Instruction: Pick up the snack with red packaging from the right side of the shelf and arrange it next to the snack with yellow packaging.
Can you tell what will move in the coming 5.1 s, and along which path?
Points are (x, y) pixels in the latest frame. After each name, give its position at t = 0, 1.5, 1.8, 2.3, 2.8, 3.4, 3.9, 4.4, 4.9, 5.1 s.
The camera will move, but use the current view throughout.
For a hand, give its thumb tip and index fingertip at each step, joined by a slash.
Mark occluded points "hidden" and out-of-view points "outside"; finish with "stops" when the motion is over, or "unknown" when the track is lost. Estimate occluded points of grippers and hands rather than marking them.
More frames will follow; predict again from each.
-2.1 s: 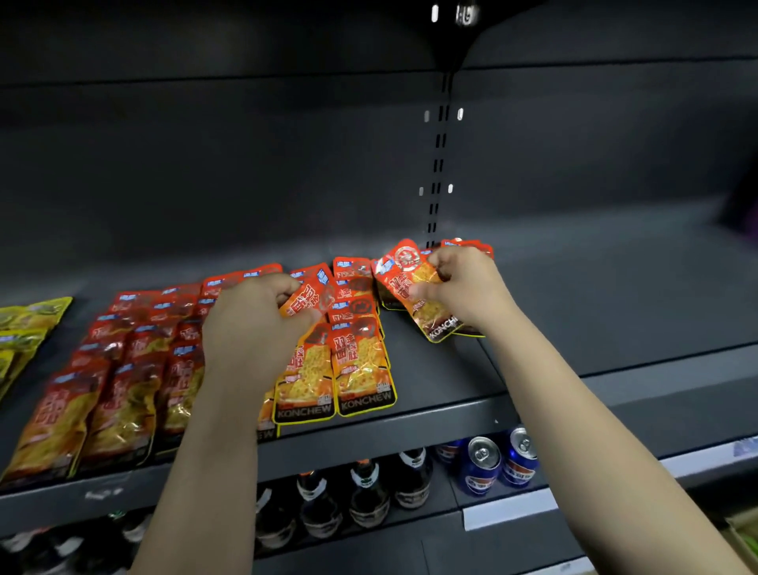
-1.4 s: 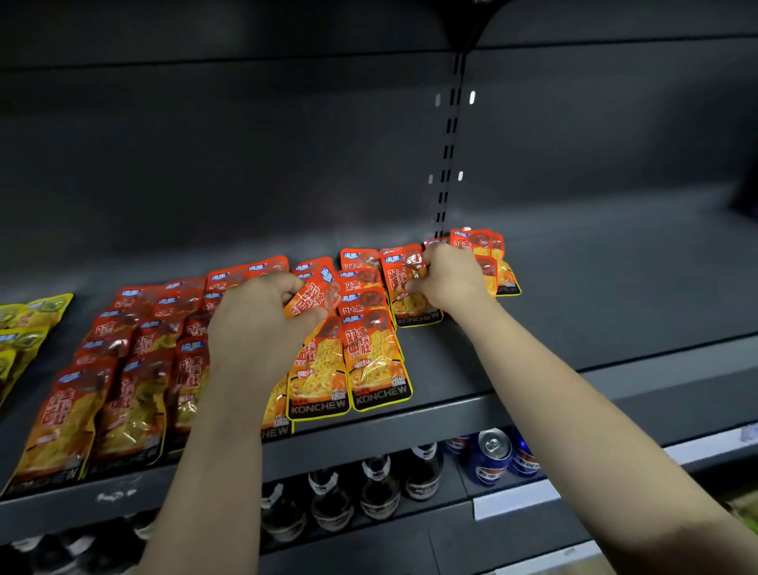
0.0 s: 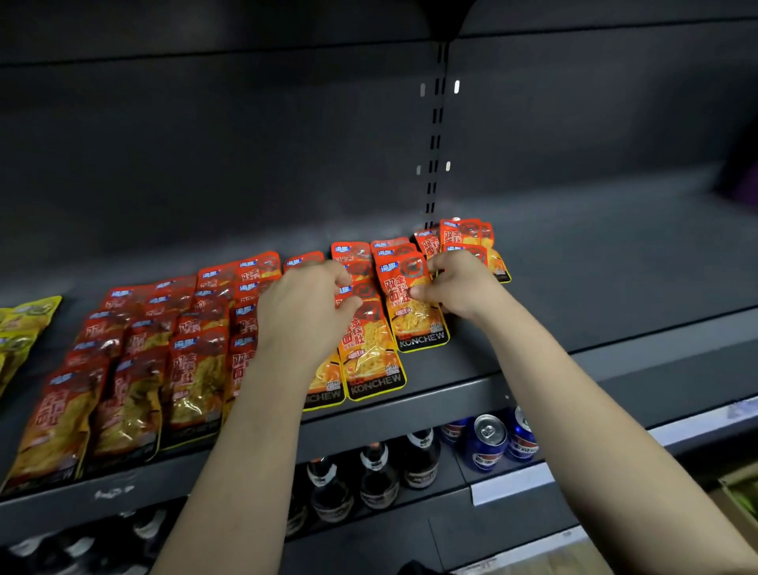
red Konchew snack packet: (469, 255) (468, 276) (478, 276) (484, 269) (499, 237) (407, 227) (403, 234) (401, 253) (368, 289) (358, 294)
red Konchew snack packet: hidden hidden hidden hidden hidden (460, 255) (466, 253) (464, 252) (447, 292) (432, 315)
left hand: (360, 291)/(349, 277) (378, 300)/(369, 287) (408, 294)/(398, 286) (417, 292)/(406, 280) (466, 248)/(456, 245) (383, 252)/(367, 252) (386, 259)/(372, 257) (382, 273)/(368, 262) (354, 294)/(337, 281) (347, 299)/(330, 282)
right hand: (408, 294)/(419, 287) (469, 274)/(480, 273) (459, 269)/(490, 265) (458, 272)/(488, 247) (463, 247)/(460, 235) (449, 245)/(482, 250) (447, 265)/(487, 230) (458, 261)/(459, 231) (448, 306)/(460, 286) (415, 323)/(433, 291)

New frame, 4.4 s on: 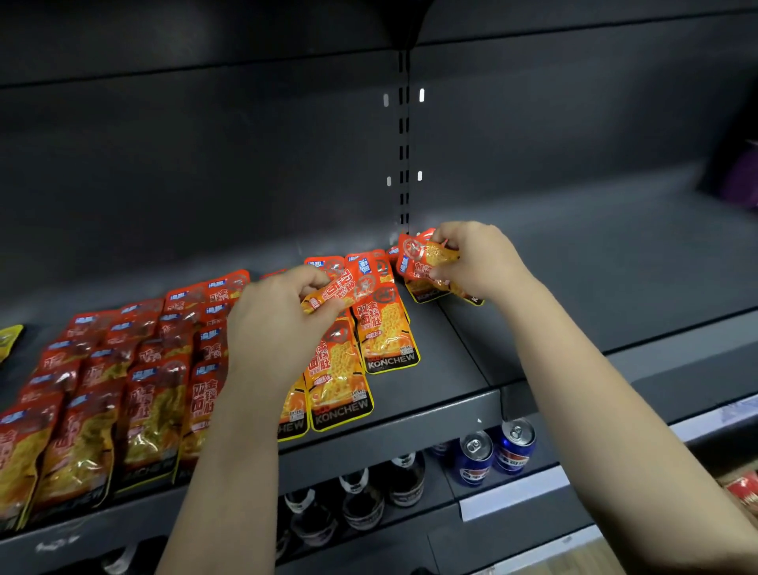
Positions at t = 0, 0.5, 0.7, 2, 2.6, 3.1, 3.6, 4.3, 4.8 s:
red Konchew snack packet: (338, 287) (309, 314) (301, 320) (300, 315) (361, 314) (394, 346) (392, 356) stops
red Konchew snack packet: (436, 266) (414, 312) (399, 337) (391, 347) (406, 388) stops
left hand: (344, 294)/(331, 282) (314, 318)/(298, 304) (306, 324)/(289, 306) (306, 320)/(291, 304) (362, 314)/(357, 299) (349, 311)/(339, 301) (336, 319)/(327, 306) (359, 296)/(373, 293) (366, 297)/(375, 298)
right hand: (431, 275)/(431, 244) (416, 326)/(427, 305) (380, 346)/(401, 309) (386, 346)/(404, 324) (379, 322)/(379, 284) (400, 348)/(402, 333) (396, 360)/(404, 341) (399, 361)/(410, 317) (398, 364)/(409, 320)

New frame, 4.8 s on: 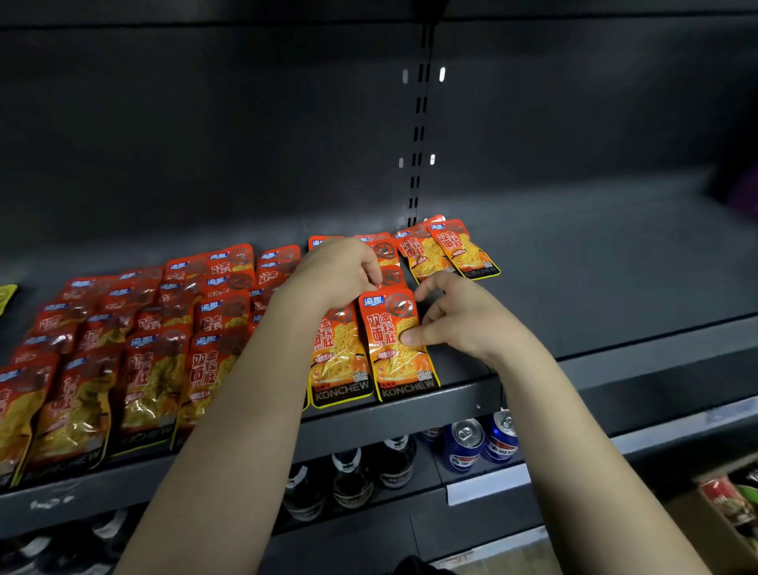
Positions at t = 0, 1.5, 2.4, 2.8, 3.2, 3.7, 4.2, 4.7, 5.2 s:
red Konchew snack packet: (463, 249) (470, 236) (474, 239) (454, 229) (385, 230) (346, 225) (352, 229) (346, 232) (329, 252)
red Konchew snack packet: (424, 254) (424, 254) (424, 254) (427, 255) (431, 256) (424, 256) (423, 255) (428, 248) (436, 235)
left hand: (371, 278)/(380, 280) (367, 267)/(368, 266) (372, 268)/(373, 256) (423, 220)/(421, 220) (369, 219)/(364, 235) (345, 232)/(322, 246) (350, 238)/(328, 247) (344, 238)/(323, 255) (334, 240)/(323, 246)
right hand: (401, 347)/(414, 305) (461, 268)/(466, 270) (457, 252)/(472, 235) (412, 269)/(411, 247) (422, 237)/(424, 244) (412, 265)/(443, 244) (411, 265)/(445, 238) (413, 257)/(449, 254) (430, 243)/(441, 231)

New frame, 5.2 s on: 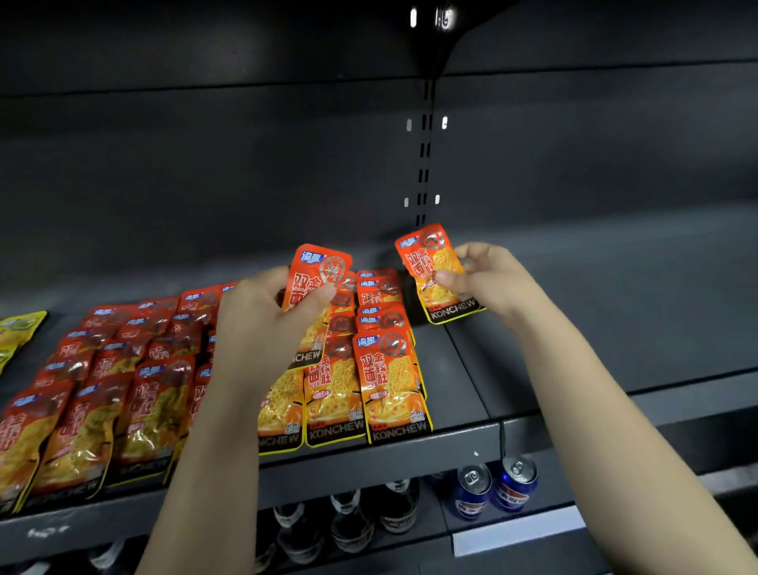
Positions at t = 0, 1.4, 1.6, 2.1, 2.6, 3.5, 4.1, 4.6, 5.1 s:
red Konchew snack packet: (310, 302) (144, 339) (143, 340) (143, 337) (212, 339) (331, 367) (339, 385) stops
red Konchew snack packet: (437, 274) (263, 393) (259, 399) (266, 402) stops
left hand: (332, 280)/(323, 285) (163, 331)/(158, 333) (158, 332)/(153, 334) (155, 330)/(154, 328) (227, 326)/(223, 327) (295, 348)/(293, 325) (254, 331)/(257, 314) (290, 316)/(299, 307) (330, 329)/(334, 331)
right hand: (432, 281)/(442, 270) (261, 386)/(266, 358) (253, 393)/(265, 341) (261, 396)/(280, 333) (237, 357)/(263, 279) (329, 359)/(312, 312) (332, 361)/(315, 328) (330, 361)/(323, 331) (342, 352)/(340, 325)

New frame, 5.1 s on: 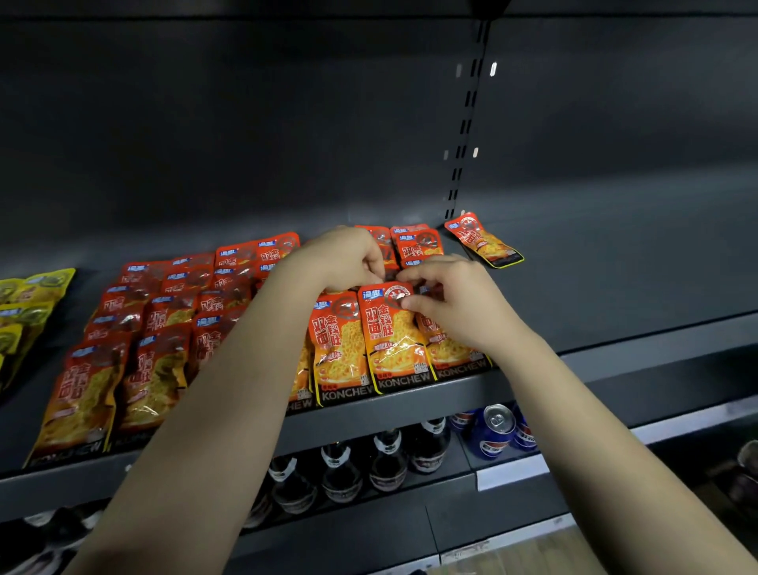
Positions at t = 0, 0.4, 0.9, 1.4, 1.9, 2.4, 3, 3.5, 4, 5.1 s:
red Konchew snack packet: (483, 241) (483, 241) (483, 241) (483, 241) (483, 241) (483, 241) (480, 241) (476, 237) (474, 209) (265, 289)
left hand: (382, 279)/(384, 282) (378, 274)/(380, 281) (350, 266)/(354, 267) (320, 293)/(326, 291) (320, 285)/(327, 281) (367, 247)/(366, 245) (424, 256)/(426, 247) (419, 255)/(419, 246) (392, 244)/(387, 233) (274, 286)/(266, 250)
right hand: (400, 299)/(394, 274) (402, 297)/(394, 278) (394, 286)/(392, 268) (341, 316)/(337, 293) (346, 316)/(338, 290) (411, 253)/(409, 247) (479, 233)/(502, 237) (472, 250)/(495, 241) (471, 221)/(482, 218) (288, 295)/(297, 262)

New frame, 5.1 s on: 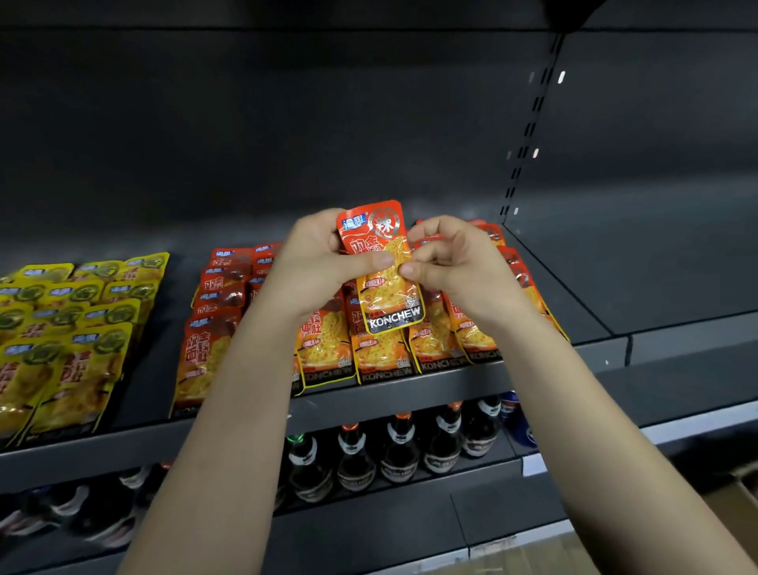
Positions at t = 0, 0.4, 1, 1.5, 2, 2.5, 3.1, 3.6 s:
red Konchew snack packet: (381, 266) (388, 273) (317, 332) (318, 339) stops
left hand: (394, 262)/(381, 232) (387, 251)/(375, 230) (293, 247)/(291, 246) (296, 268)/(295, 255) (303, 284)/(312, 283) (310, 285)/(315, 289) (307, 286)/(319, 286) (307, 280)/(314, 275)
right hand: (399, 272)/(407, 243) (403, 276)/(412, 250) (335, 332)/(341, 305) (335, 346)/(342, 296) (338, 321)/(339, 308) (346, 310)/(341, 303) (346, 306)/(344, 302) (344, 312)/(346, 306)

